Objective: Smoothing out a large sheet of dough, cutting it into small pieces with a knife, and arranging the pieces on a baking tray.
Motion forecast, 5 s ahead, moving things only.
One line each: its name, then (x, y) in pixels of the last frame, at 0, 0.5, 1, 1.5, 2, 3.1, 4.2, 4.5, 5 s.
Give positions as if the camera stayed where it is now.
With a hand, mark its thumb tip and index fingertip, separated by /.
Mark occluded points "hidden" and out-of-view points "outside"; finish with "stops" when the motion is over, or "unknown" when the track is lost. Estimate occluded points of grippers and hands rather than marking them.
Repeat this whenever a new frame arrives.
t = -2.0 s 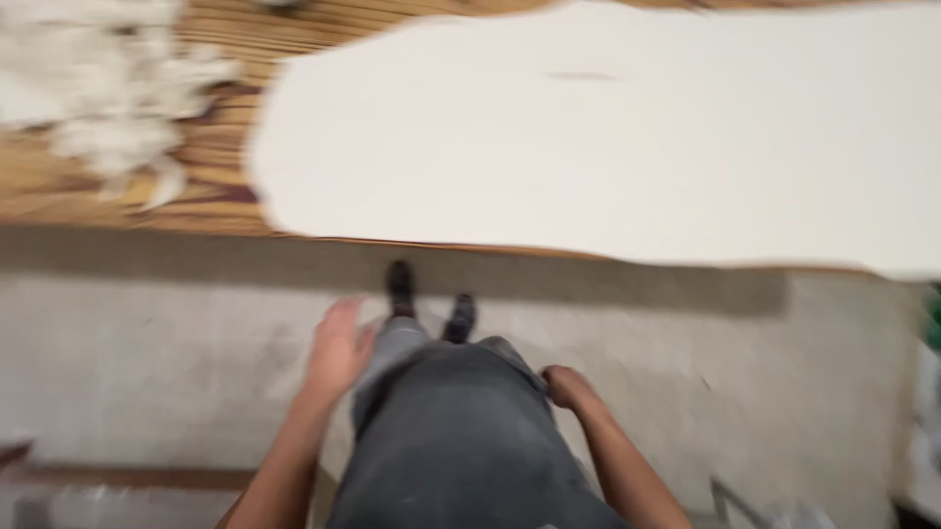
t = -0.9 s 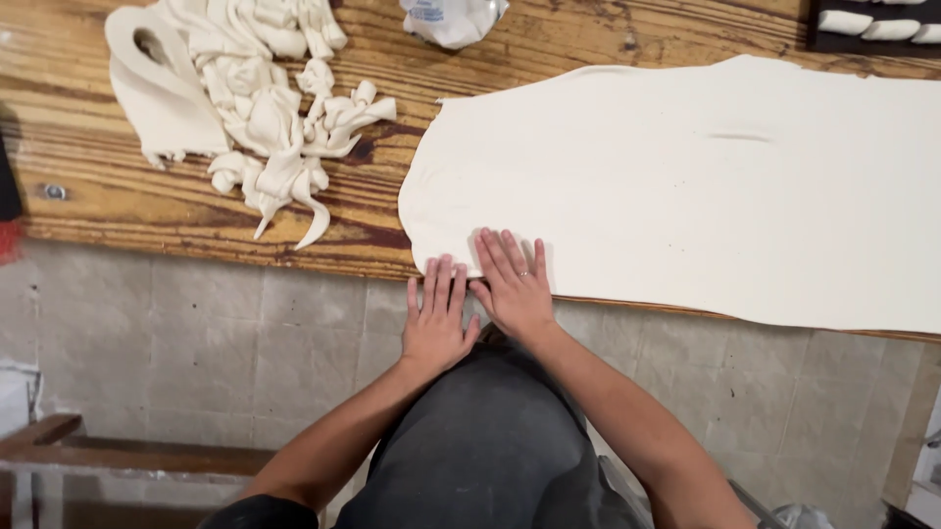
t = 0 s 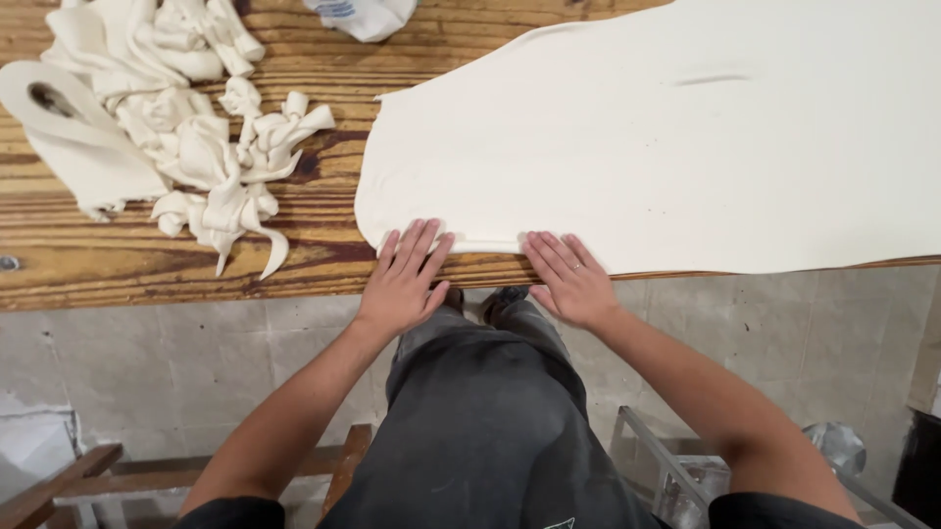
large dough sheet: (676, 154) (713, 159) (778, 138) (782, 129) (784, 131) (840, 119) (909, 116) (916, 117) (939, 99)
left hand: (450, 284)/(453, 237) (562, 294)/(569, 247) (644, 290)/(647, 242) (702, 288)/(722, 244) (737, 275)/(756, 231) (893, 274)/(909, 232) outside outside outside
right hand: (526, 290)/(523, 246) (601, 236)/(618, 188) (677, 223)/(695, 175) (696, 284)/(709, 238) (787, 212)/(818, 170) (912, 201)/outside outside outside outside

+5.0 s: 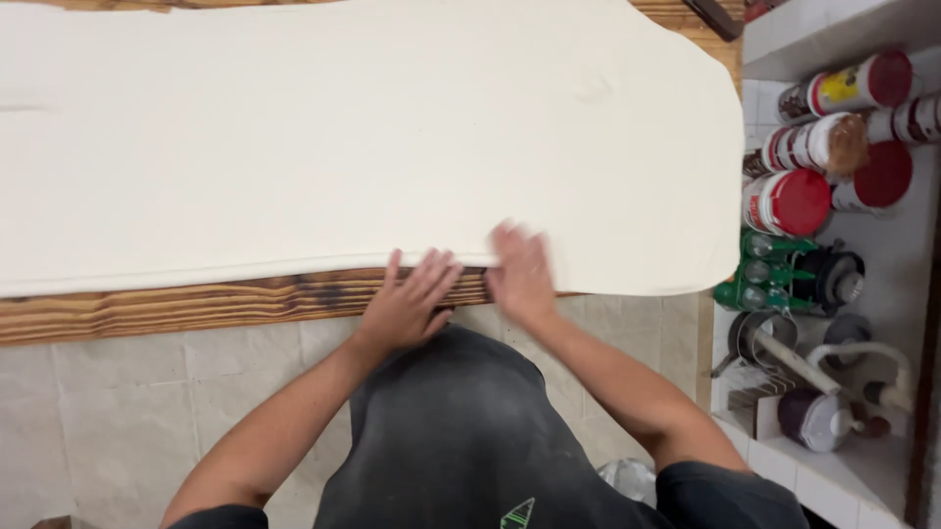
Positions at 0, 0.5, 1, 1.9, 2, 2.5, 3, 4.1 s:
large dough sheet: (360, 140) (421, 143) (459, 158) (526, 157) (532, 159) (536, 151) (526, 149) (557, 131)
left hand: (455, 312)/(465, 266) (494, 298)/(507, 254) (559, 288)/(565, 244) (637, 288)/(660, 247) (641, 281)/(662, 239) (666, 297)/(690, 257) (686, 282)/(710, 244) (658, 286)/(680, 260)
right hand: (490, 273)/(498, 232) (520, 270)/(528, 230) (603, 238)/(628, 198) (646, 286)/(655, 250) (680, 245)/(703, 211) (705, 252)/(733, 224) (705, 244)/(734, 216) (699, 278)/(711, 246)

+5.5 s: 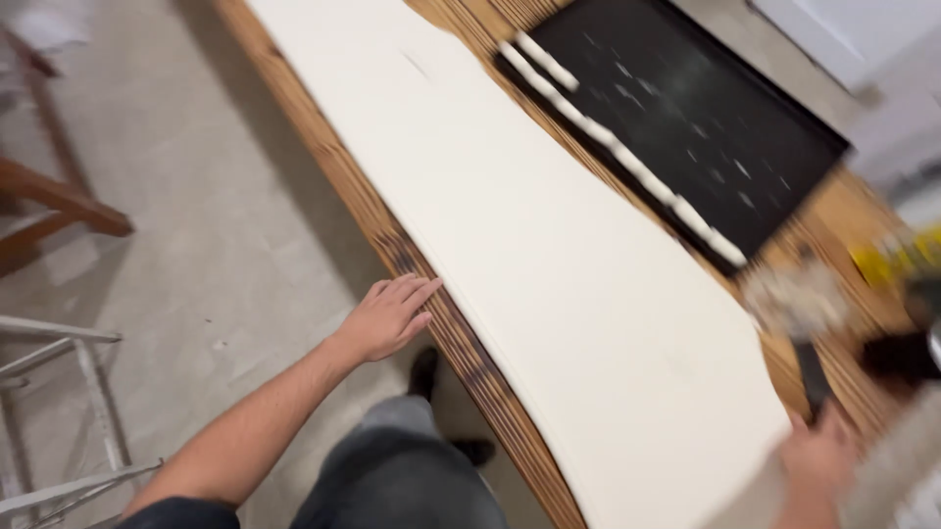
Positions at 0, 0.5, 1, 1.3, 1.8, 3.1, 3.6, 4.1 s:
dark kitchen knife: (815, 385) (561, 179) (347, 5) outside outside (278, 19) (407, 204) (509, 434)
left hand: (430, 312)/(439, 279) (291, 150)/(292, 140) outside outside outside (292, 252)/(291, 260) (295, 418)/(299, 425) (323, 471)/(337, 467)

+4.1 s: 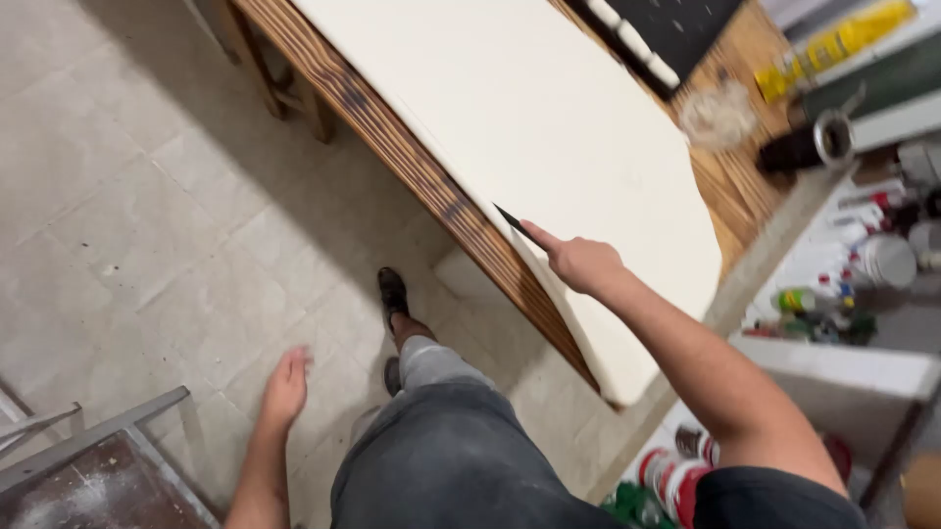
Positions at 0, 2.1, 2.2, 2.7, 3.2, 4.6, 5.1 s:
dark kitchen knife: (520, 228) (605, 465) (602, 489) (623, 410) (639, 384) (449, 185) outside
small dough offcut: hidden hidden hidden hidden (615, 396) (354, 235) (157, 295)
left hand: (296, 354)/(308, 351) (575, 385)/(604, 374) (568, 387)/(600, 374) (577, 387)/(617, 374) (583, 387)/(622, 378) (369, 230)/(355, 210) (152, 249)/(172, 254)
right hand: (552, 253)/(524, 221) (577, 487)/(611, 482) (583, 493)/(622, 483) (592, 440)/(626, 414) (612, 400)/(626, 402) (430, 211)/(434, 203) outside

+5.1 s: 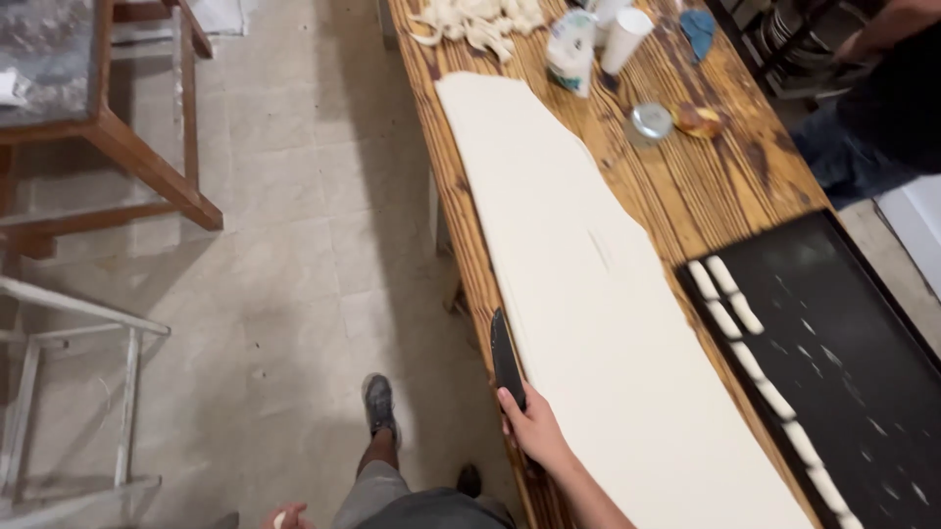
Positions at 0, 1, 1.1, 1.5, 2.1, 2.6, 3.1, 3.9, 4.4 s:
dark kitchen knife: (507, 367) (418, 120) (424, 110) (423, 104) (399, 42) (413, 53) (395, 56) (430, 107) (454, 180)
small dough offcut: (279, 520) (293, 196) (302, 183) (429, 54) (461, 57) stops
small dough offcut: hidden hidden hidden hidden hidden (443, 108) (443, 51) stops
left hand: (303, 501)/(314, 502) (298, 178)/(300, 178) (304, 166)/(315, 157) (428, 17)/(434, 10) (422, 82)/(444, 76) (435, 64)/(429, 64) (394, 42)/(408, 33) (380, 93)/(388, 98) (374, 154)/(380, 162)
right hand: (502, 393)/(496, 399) (410, 124)/(402, 135) (414, 111)/(407, 121) (409, 100)/(409, 113) (377, 37)/(413, 48) (391, 54)/(424, 56) (374, 53)/(412, 60) (406, 112)/(444, 114) (416, 187)/(453, 187)

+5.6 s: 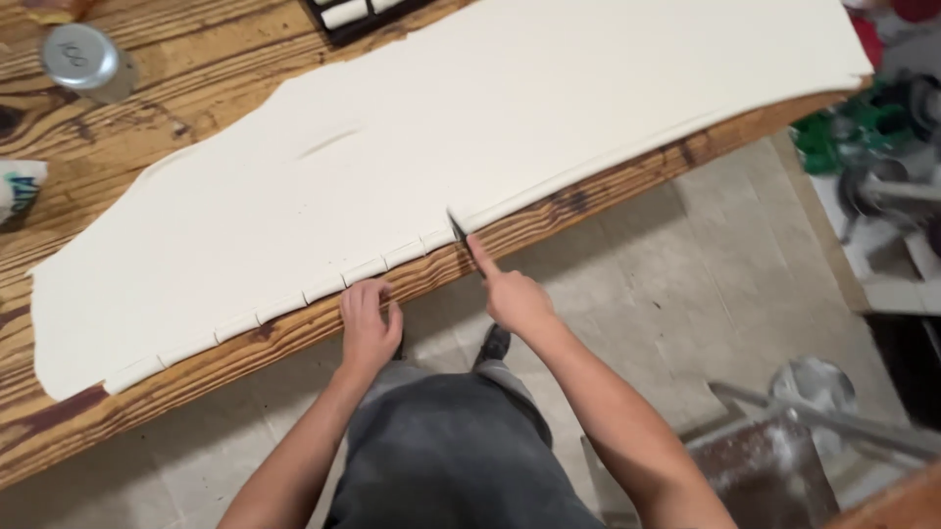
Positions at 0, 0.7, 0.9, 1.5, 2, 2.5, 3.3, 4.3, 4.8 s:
dark kitchen knife: (465, 240) (598, 182) (630, 160) (712, 125) (800, 107) (859, 80) (906, 92) (898, 49) hidden
left hand: (392, 305)/(392, 292) (408, 268)/(387, 253) (407, 267)/(387, 254) (520, 221)/(504, 207) (656, 169)/(649, 154) (661, 165)/(645, 152) (677, 159)/(651, 150) (667, 217)/(652, 207) (630, 288)/(618, 287)
right hand: (492, 285)/(478, 233) (618, 227)/(603, 180) (645, 211)/(631, 164) (731, 169)/(717, 129) (814, 145)/(801, 104) (862, 121)/(855, 80) (914, 110)/(905, 74) (900, 73)/(898, 56) unknown

